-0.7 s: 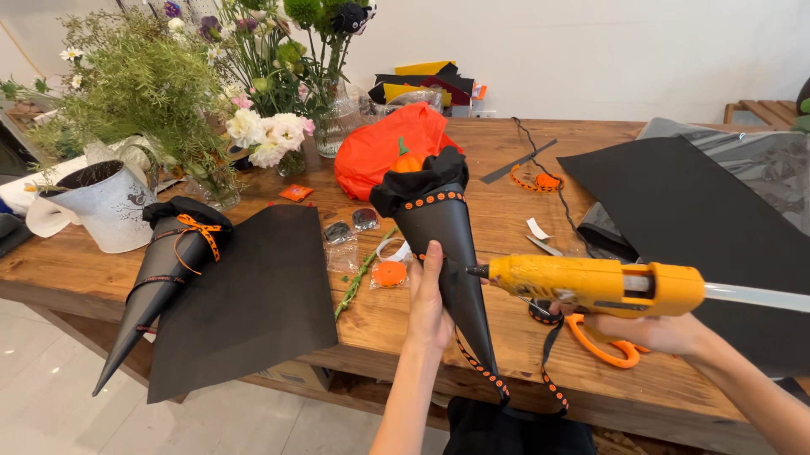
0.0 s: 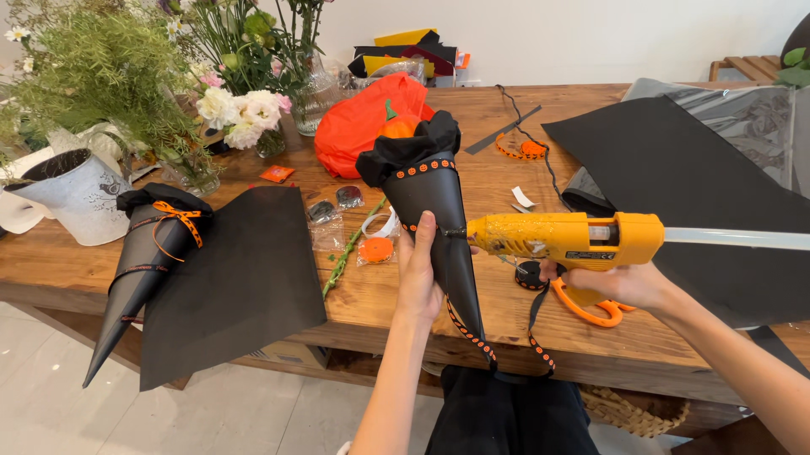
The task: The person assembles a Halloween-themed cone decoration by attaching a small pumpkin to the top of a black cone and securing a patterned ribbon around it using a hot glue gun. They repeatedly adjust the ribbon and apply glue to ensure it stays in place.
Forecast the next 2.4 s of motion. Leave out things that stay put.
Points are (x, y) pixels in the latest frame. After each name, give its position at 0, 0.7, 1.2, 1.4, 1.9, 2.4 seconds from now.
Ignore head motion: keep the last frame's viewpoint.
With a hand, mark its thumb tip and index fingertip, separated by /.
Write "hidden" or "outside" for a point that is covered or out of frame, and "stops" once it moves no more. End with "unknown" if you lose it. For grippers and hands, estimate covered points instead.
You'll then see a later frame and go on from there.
black paper cone with pumpkin top: (433, 212) (429, 214) (422, 210) (409, 208) (422, 230) (460, 260)
yellow hot glue gun: (570, 241) (618, 191) (547, 198) (548, 210) stops
black ribbon with orange dots: (483, 348) (483, 351) (473, 353) (477, 346) (506, 297) (527, 305)
left hand: (429, 214)/(433, 209) (423, 217)/(432, 219) (423, 220)/(420, 211) (431, 216)/(393, 193) (442, 242)/(394, 209) (452, 291)/(424, 222)
right hand: (569, 277)/(548, 268) (589, 231)/(577, 213) (563, 226)/(565, 190) (527, 214)/(535, 199) (506, 300)/(496, 314) (543, 308)/(538, 323)

